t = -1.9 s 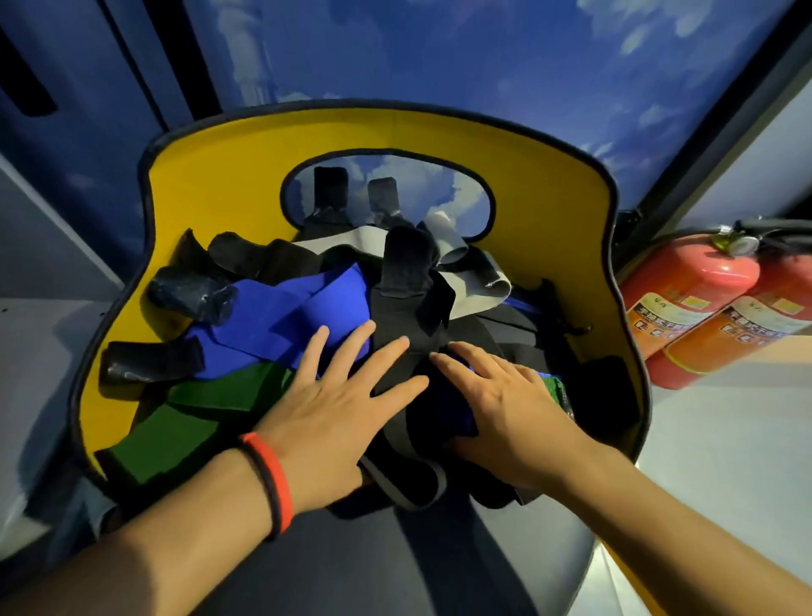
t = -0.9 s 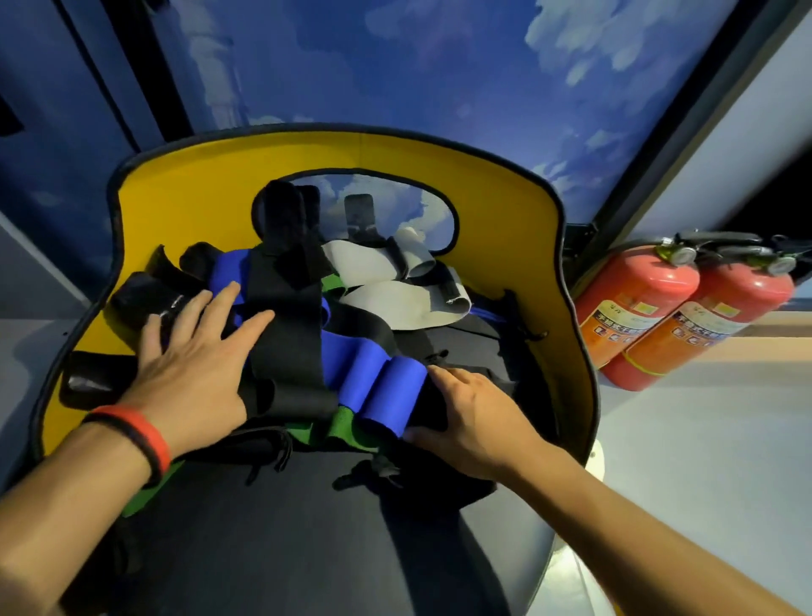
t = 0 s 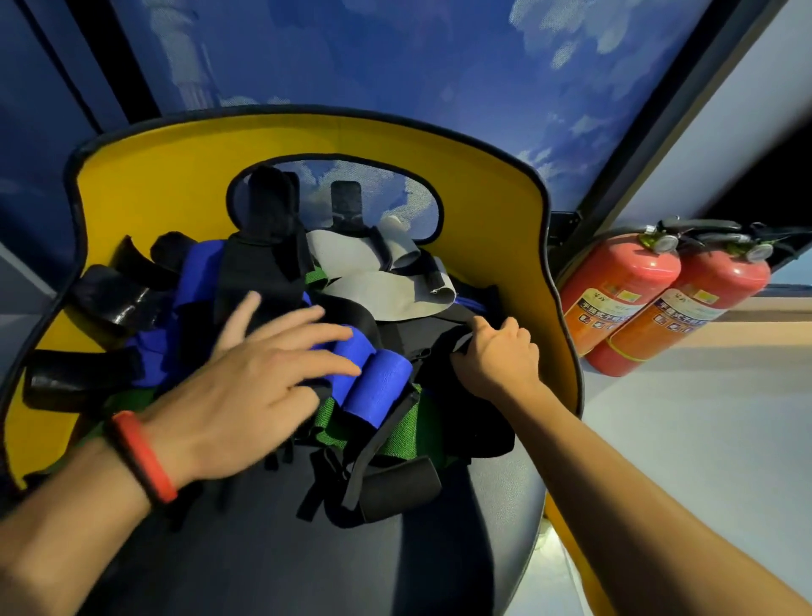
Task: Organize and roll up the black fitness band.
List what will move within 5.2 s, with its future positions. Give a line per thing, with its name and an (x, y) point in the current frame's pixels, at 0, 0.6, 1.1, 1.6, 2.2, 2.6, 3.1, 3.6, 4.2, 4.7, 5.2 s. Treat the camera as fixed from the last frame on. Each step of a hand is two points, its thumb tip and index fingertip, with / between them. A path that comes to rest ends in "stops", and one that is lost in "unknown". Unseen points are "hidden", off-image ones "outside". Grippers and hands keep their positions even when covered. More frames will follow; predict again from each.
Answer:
black band with blue stripe: (472, 311) (477, 313) (438, 297) (402, 344) (477, 442) (423, 356) (481, 478) (542, 399) (476, 451) (463, 478) (504, 494)
green wrist wrap: (381, 432) (272, 270) (246, 256) (245, 260) (248, 265) (248, 265) (248, 265) (248, 265) (239, 258) (242, 259) (234, 254)
blue wrist wrap: (349, 362) (291, 339) (255, 318) (250, 335) (243, 349) (243, 349) (243, 349) (261, 341) (222, 324) (247, 332) (225, 327)
grey wrist wrap: (378, 277) (378, 277) (346, 265) (370, 286) stops
left hand: (302, 389)/(364, 371) (357, 494)/(352, 447) (302, 433)/(307, 362) (360, 491)/(388, 414) (402, 448)/(414, 341) (356, 397)/(398, 393) (397, 479)/(491, 445) (388, 447)/(375, 364) (295, 400)/(318, 335) (352, 435)/(409, 387) (327, 419)/(358, 370)
right hand: (455, 348)/(475, 325) (479, 351)/(487, 319) (428, 334)/(430, 330) (423, 347)/(438, 327) (487, 395)/(448, 405) (440, 364)/(389, 396) (430, 376)/(428, 386) (518, 339)/(502, 325) (489, 427)/(477, 411) (426, 415)/(477, 314) (475, 381)/(453, 370)

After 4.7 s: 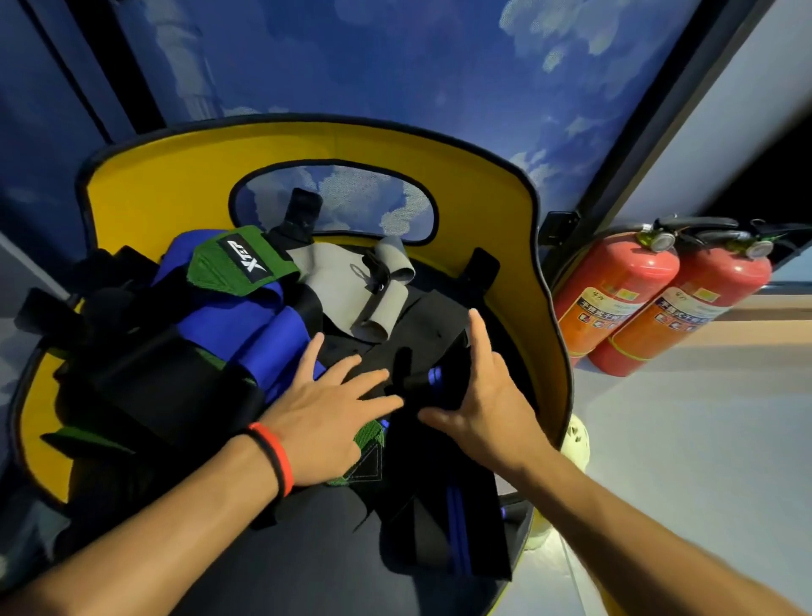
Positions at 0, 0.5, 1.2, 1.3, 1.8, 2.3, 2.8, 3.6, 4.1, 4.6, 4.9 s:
black band with blue stripe: (450, 470) (488, 488) (469, 422) (469, 425) (462, 445) (424, 450) (375, 337) stops
black wrap with white label: (419, 330) (419, 330) (419, 330) (419, 330) (419, 330) (419, 330) (345, 326) (393, 342) (531, 360) (342, 426) (320, 367)
blue wrist wrap: (244, 330) (223, 326) (213, 328) (213, 328) (213, 328) (213, 328) (235, 348) (240, 326) (226, 289) stops
left hand: (347, 430)/(403, 384) (323, 414)/(353, 368) (321, 422)/(305, 400) (325, 425)/(305, 404) (330, 425)/(306, 403) (324, 442)/(317, 426) (233, 393)/(212, 341) (285, 405)/(285, 349) (270, 379)/(291, 323) (332, 305)/(332, 305) (309, 318)/(302, 283)
right hand: (418, 410)/(468, 313) (466, 378)/(445, 367) (462, 312)/(461, 268) (455, 333)/(456, 275) (447, 366)/(444, 334) (422, 348)/(426, 330) (370, 327)/(375, 322) (429, 327)/(423, 307) (552, 258)/(554, 253) (347, 331)/(338, 331) (337, 293)/(298, 304)

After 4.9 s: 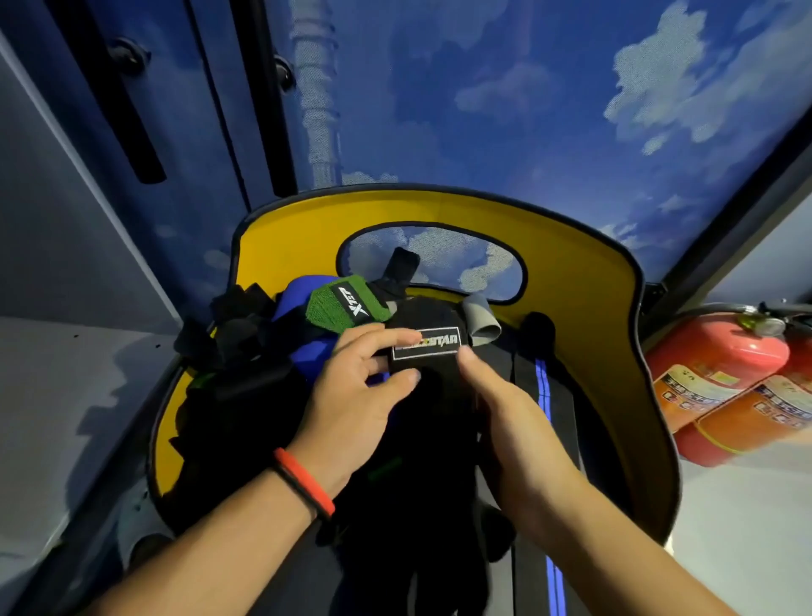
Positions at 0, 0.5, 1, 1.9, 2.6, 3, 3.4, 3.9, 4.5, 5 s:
black wrap with white label: (434, 425) (430, 410) (404, 445) (416, 454) stops
black wrap with white label: (400, 269) (400, 269) (400, 269) (389, 266) (380, 256) (373, 190) (380, 330) (387, 278) (349, 354) (377, 350)
green wrist wrap: (348, 304) (348, 304) (348, 304) (348, 304) (341, 299) (333, 297) (317, 292) stops
left hand: (423, 375)/(423, 342) (386, 359)/(397, 304) (398, 414)/(412, 382) (366, 378)/(350, 314) (388, 420)/(383, 309) (378, 406)/(373, 317) (351, 391)/(364, 328) (374, 403)/(349, 311) (369, 328)/(368, 326) (372, 346)/(382, 341)
right hand: (458, 357)/(419, 362) (421, 414)/(424, 428) (397, 519)/(446, 491) (380, 296)/(399, 293) (405, 260)/(407, 252) (439, 224)/(432, 195) (438, 430)/(405, 407) (447, 382)/(461, 337) (413, 303)/(409, 305) (419, 280)/(430, 285)

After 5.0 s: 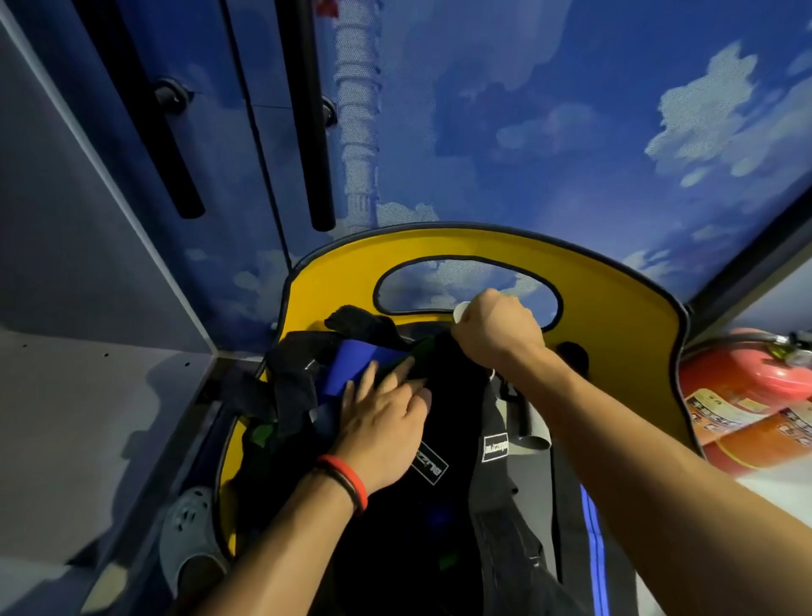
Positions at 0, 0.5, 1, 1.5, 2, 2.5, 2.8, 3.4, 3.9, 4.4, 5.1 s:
black wrap with white label: (501, 527) (501, 527) (501, 527) (484, 479) (472, 474) (508, 563) stops
black wrap with white label: (444, 413) (507, 375) (441, 375) (417, 389) (391, 440) (297, 427) (294, 413) (333, 497) stops
black wrap with yellow lettering: (362, 324) (362, 324) (362, 324) (362, 324) (362, 324) (349, 317) (351, 323) (423, 292) (382, 401) (398, 424) (407, 368)
left hand: (424, 392)/(429, 382) (415, 383)/(419, 368) (387, 323)/(417, 332) (422, 389)/(397, 318) (387, 406)/(364, 378) (328, 411)/(309, 380) (365, 434)/(351, 364) (389, 446)/(395, 344) (376, 341)/(406, 366) (400, 378)/(405, 377) (382, 330)/(385, 327)
right hand: (466, 323)/(478, 329) (555, 286)/(540, 295) (497, 382)/(492, 374) (446, 531)/(435, 512) (425, 491)/(465, 516) (379, 320)/(385, 307) (381, 328)/(376, 322) (434, 277)/(441, 266) (417, 392)/(402, 370) (474, 389)/(466, 377) (466, 350)/(466, 351)

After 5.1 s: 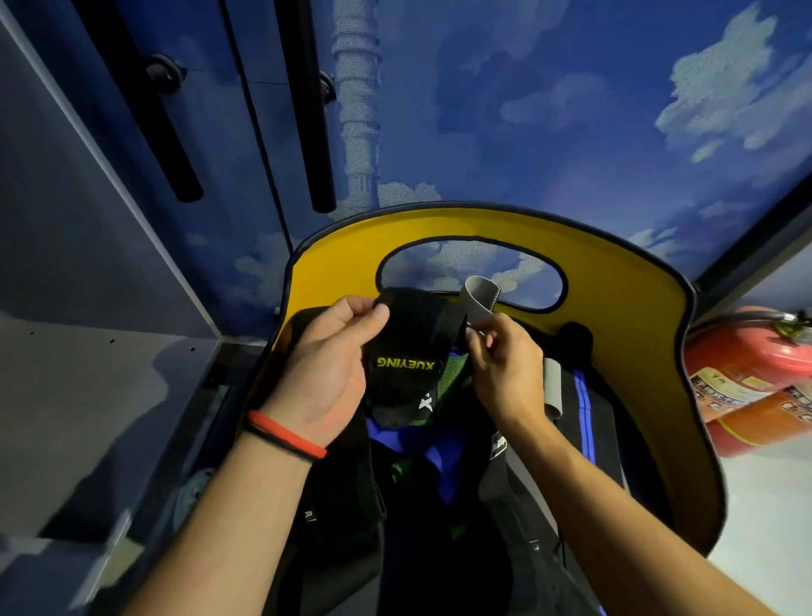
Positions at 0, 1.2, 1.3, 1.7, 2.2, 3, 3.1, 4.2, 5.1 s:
black wrap with white label: (520, 527) (520, 527) (520, 527) (520, 527) (520, 527) (520, 527) (520, 527) (436, 459) (435, 470)
black wrap with white label: (340, 476) (340, 476) (340, 476) (340, 476) (348, 439) (328, 441) (326, 442) (341, 393) (314, 418)
black wrap with yellow lettering: (412, 349) (446, 383) (443, 400) (419, 453) (415, 421) (422, 385) (421, 385) (396, 345) (384, 344)
green wrist wrap: (444, 381) (444, 381) (444, 381) (444, 381) (444, 381) (470, 352) (469, 352) (450, 314) (450, 314)
blue wrist wrap: (425, 445) (425, 445) (425, 445) (425, 445) (425, 445) (393, 370) (392, 368) (413, 392) (393, 384)
grey wrist wrap: (482, 302) (482, 302) (482, 302) (482, 302) (482, 302) (482, 302) (482, 302) (482, 302) (497, 350)
left hand: (386, 312)/(389, 309) (374, 308)/(398, 313) (374, 316)/(390, 321) (347, 319)/(352, 324) (368, 391)/(311, 343) (471, 460)/(457, 380) (468, 457)/(455, 376) (374, 376)/(359, 346) (436, 487)/(451, 388)
right hand: (470, 332)/(471, 333) (484, 362)/(472, 378) (494, 379)/(486, 398) (485, 432)/(474, 438) (435, 428)/(448, 421) (476, 400)/(488, 400) (474, 401)/(485, 400) (382, 430)/(456, 371) (514, 402)/(527, 385)

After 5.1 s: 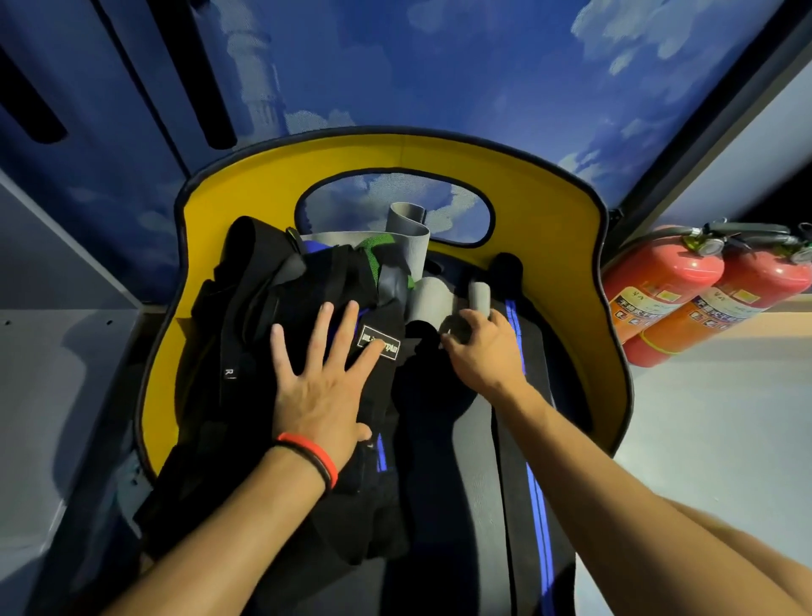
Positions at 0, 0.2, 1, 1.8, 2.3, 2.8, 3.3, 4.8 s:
black band with blue stripe: (533, 483) (533, 483) (533, 483) (504, 447) (509, 452) (510, 454) (504, 451) (504, 451)
black wrap with white label: (362, 406) (337, 385) (336, 412) (345, 413) (357, 422) (342, 429) (325, 468) (356, 427)
grey wrist wrap: (425, 286) (406, 272) (404, 283) stops
left hand: (372, 424)/(377, 327) (333, 415)/(356, 319) (365, 393)/(365, 341) (389, 405)/(380, 363) (430, 432)/(422, 394) (365, 496)/(364, 456) (288, 479)/(288, 452) (373, 467)/(408, 425)
right hand: (446, 335)/(459, 318) (403, 350)/(404, 349) (412, 373)/(410, 362) (466, 380)/(478, 344) (510, 423)/(506, 396) (507, 509)/(500, 457) (442, 516)/(435, 458) (416, 534)/(402, 467)

